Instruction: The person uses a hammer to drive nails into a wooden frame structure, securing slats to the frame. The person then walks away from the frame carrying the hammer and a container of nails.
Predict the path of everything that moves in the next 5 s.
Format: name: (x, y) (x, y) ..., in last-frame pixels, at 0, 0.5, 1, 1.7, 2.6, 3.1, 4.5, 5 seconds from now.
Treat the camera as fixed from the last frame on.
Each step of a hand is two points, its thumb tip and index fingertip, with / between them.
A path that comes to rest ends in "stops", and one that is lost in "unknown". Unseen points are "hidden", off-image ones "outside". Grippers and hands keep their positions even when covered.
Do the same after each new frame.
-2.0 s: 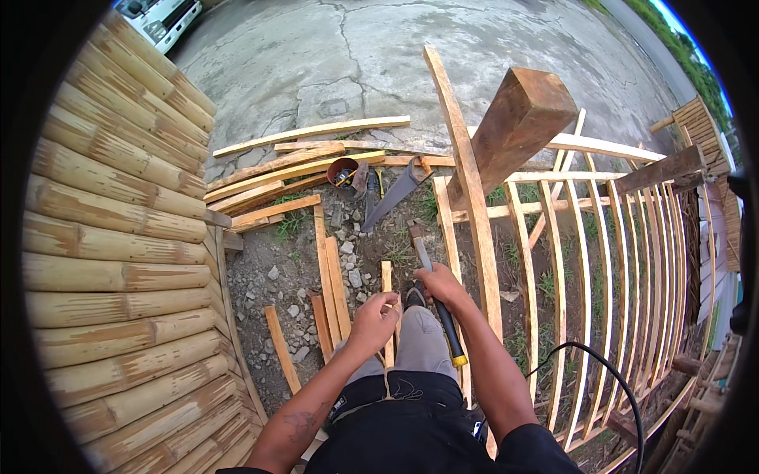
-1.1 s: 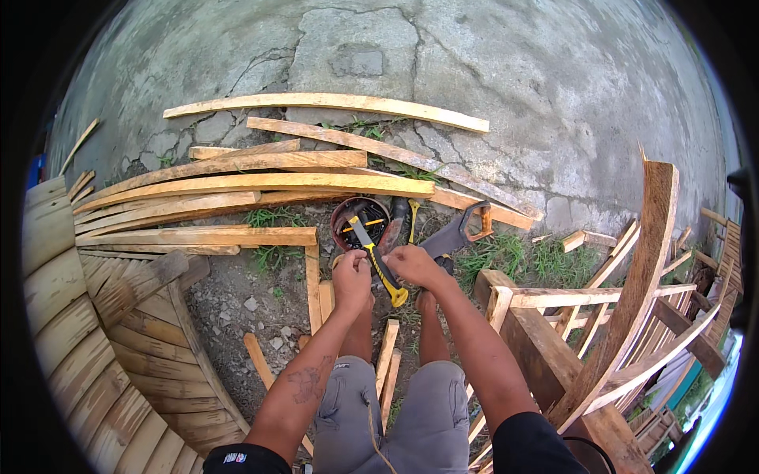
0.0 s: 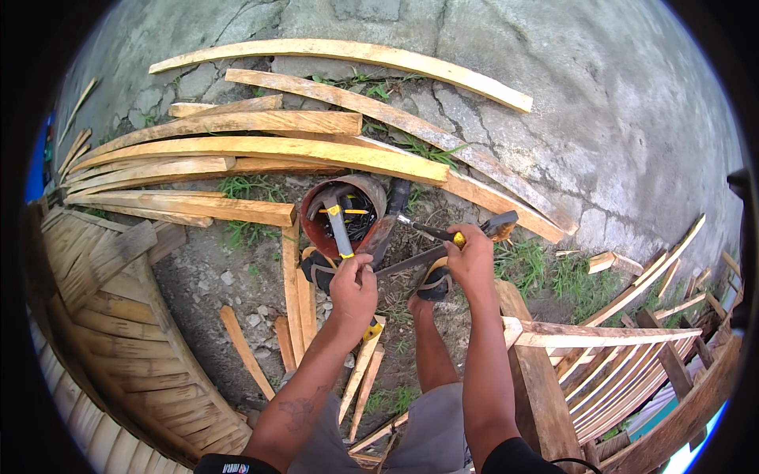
claw hammer with yellow-black grip and silver neck: (345, 249) (345, 249) (345, 249) (346, 254) (357, 263) (310, 235) (86, 99) hidden
second yellow-black hammer: (435, 232) (378, 218) (353, 235) (352, 242) (365, 255) (324, 216) (118, 72) hidden
reddish round nail bucket: (343, 214) (343, 214) (343, 214) (343, 215) (351, 222) (335, 210) (150, 71) hidden
hand saw with orange handle: (441, 250) (441, 250) (441, 250) (441, 250) (458, 241) (444, 247) hidden hidden
machete with dark handle: (385, 223) (385, 223) (385, 223) (405, 235) (449, 252) (449, 267) hidden hidden
left hand: (367, 271)/(369, 262) (329, 265)/(328, 255) (383, 237)/(373, 219) (385, 245)/(374, 234) (395, 247)/(384, 245) (359, 245)/(347, 238) (134, 90)/(142, 88) unknown
right hand: (451, 243)/(454, 231) (397, 215)/(403, 221) (442, 229)/(443, 224) (418, 215)/(418, 212) (491, 265)/(482, 250) (490, 284)/(485, 264) unknown

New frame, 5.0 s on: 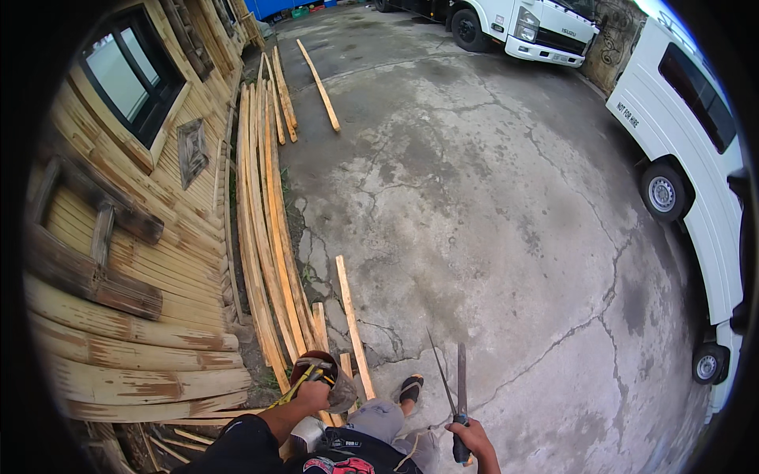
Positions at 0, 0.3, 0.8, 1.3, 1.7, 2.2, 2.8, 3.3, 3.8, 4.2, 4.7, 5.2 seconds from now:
claw hammer with yellow-black grip and silver neck: (299, 383) (305, 334) (313, 218) (298, 114) (297, 78) (292, 51) (292, 38) (290, 28) (290, 24) (283, 20) (280, 17) (273, 16)
second yellow-black hammer: (312, 378) (301, 297) (297, 181) (302, 111) (297, 76) (294, 52) (293, 37) (292, 29) (292, 25) (285, 20) (281, 18) (274, 17)
reddish round nail bucket: (317, 374) (329, 325) (325, 208) (304, 108) (304, 76) (296, 51) (296, 39) (294, 28) (294, 24) (285, 20) (282, 18) (275, 17)
hand saw with orange handle: (446, 385) (449, 247) (385, 109) (347, 61) (346, 37) (330, 24) (318, 18) (319, 14) (309, 11) (297, 9) (292, 8) (288, 7)
machete with dark handle: (461, 397) (468, 232) (394, 81) (350, 39) (341, 20) (326, 11) (319, 8) (317, 5) (308, 4) (298, 3) (292, 2) (287, 2)
left hand: (324, 403)/(323, 397) (337, 344)/(330, 342) (340, 213)/(334, 216) (317, 112)/(314, 114) (313, 77)/(310, 80) (303, 52)/(302, 54) (301, 38)/(300, 40) (297, 29)/(297, 30) (296, 24)/(296, 25) (290, 20)/(289, 20) (285, 18)/(285, 19) (278, 16)/(278, 17)
right hand: (448, 427)/(454, 430) (474, 289)/(481, 293) (410, 114)/(417, 120) (365, 58)/(371, 61) (352, 33)/(356, 36) (333, 20)/(337, 23) (324, 15)/(328, 16) (321, 11)/(324, 12) (312, 8)/(314, 9) (302, 7)/(304, 7) (296, 5)/(298, 5) (290, 5)/(292, 6)

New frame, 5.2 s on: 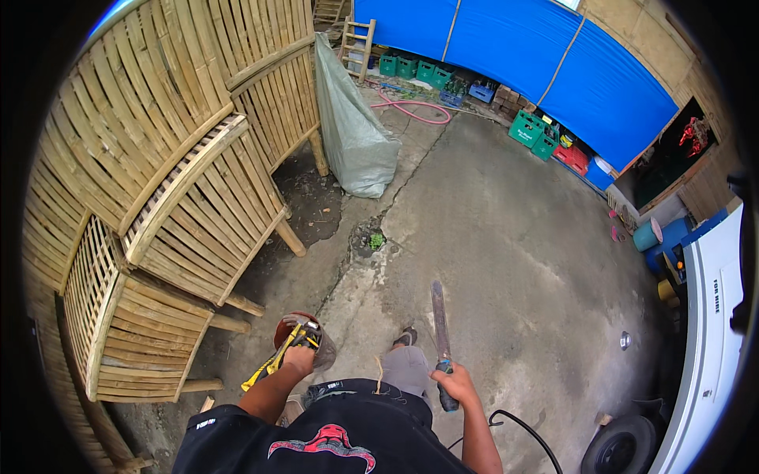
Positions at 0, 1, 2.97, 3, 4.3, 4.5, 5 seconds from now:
claw hammer with yellow-black grip and silver neck: (270, 363) (386, 114) (285, 47) (284, 46) (290, 22) (288, 20) (281, 19)
second yellow-black hammer: (285, 354) (396, 112) (289, 46) (288, 45) (292, 22) (291, 20) (283, 19)
reddish round nail bucket: (304, 339) (405, 111) (292, 45) (291, 44) (294, 21) (293, 20) (284, 19)
hand saw with orange handle: (432, 333) (465, 92) (313, 20) (313, 20) (313, 5) (310, 4) (295, 2)
machete with dark handle: (442, 341) (471, 90) (318, 18) (317, 18) (317, 4) (313, 3) (298, 1)
left hand: (307, 363)/(307, 360) (410, 116)/(408, 119) (296, 45)/(296, 46) (296, 44)/(295, 46) (297, 21)/(296, 22) (296, 19)/(295, 20) (287, 18)/(287, 19)
right hand: (433, 373)/(440, 373) (472, 103)/(475, 108) (321, 24)/(323, 25) (320, 24)/(322, 25) (318, 8)/(319, 9) (314, 7)/(315, 7) (300, 4)/(301, 4)

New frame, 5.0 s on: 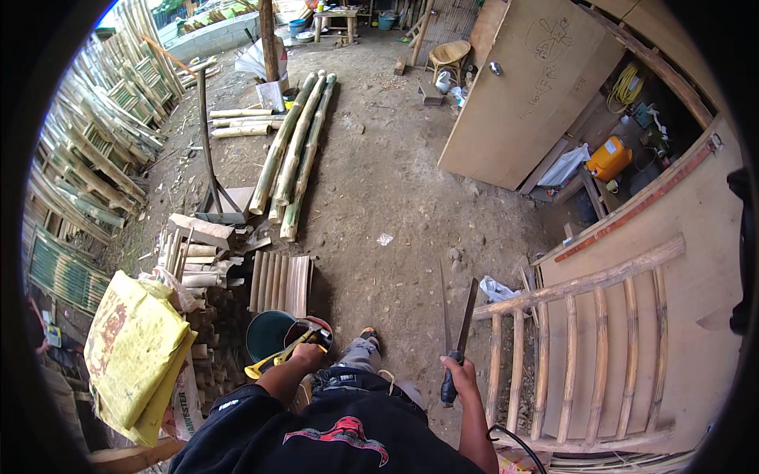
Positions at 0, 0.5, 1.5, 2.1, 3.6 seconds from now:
claw hammer with yellow-black grip and silver neck: (276, 358) (296, 241) (320, 90) (328, 92) hidden
second yellow-black hammer: (294, 352) (312, 235) (328, 89) (333, 92) hidden
reddish round nail bucket: (311, 342) (328, 230) (335, 87) (338, 89) hidden
hand saw with orange handle: (447, 319) (440, 158) (388, 43) (360, 75) (390, 15)
machete with dark handle: (463, 337) (456, 166) (398, 44) (363, 78) (389, 14)
left hand: (315, 361)/(315, 357) (333, 241)/(331, 242) (340, 90)/(340, 92) (342, 93)/(342, 94) (407, 12)/(406, 17)
right hand: (444, 359)/(448, 365) (447, 192)/(452, 200) (397, 59)/(400, 63) (357, 83)/(361, 88) (435, 2)/(435, 4)

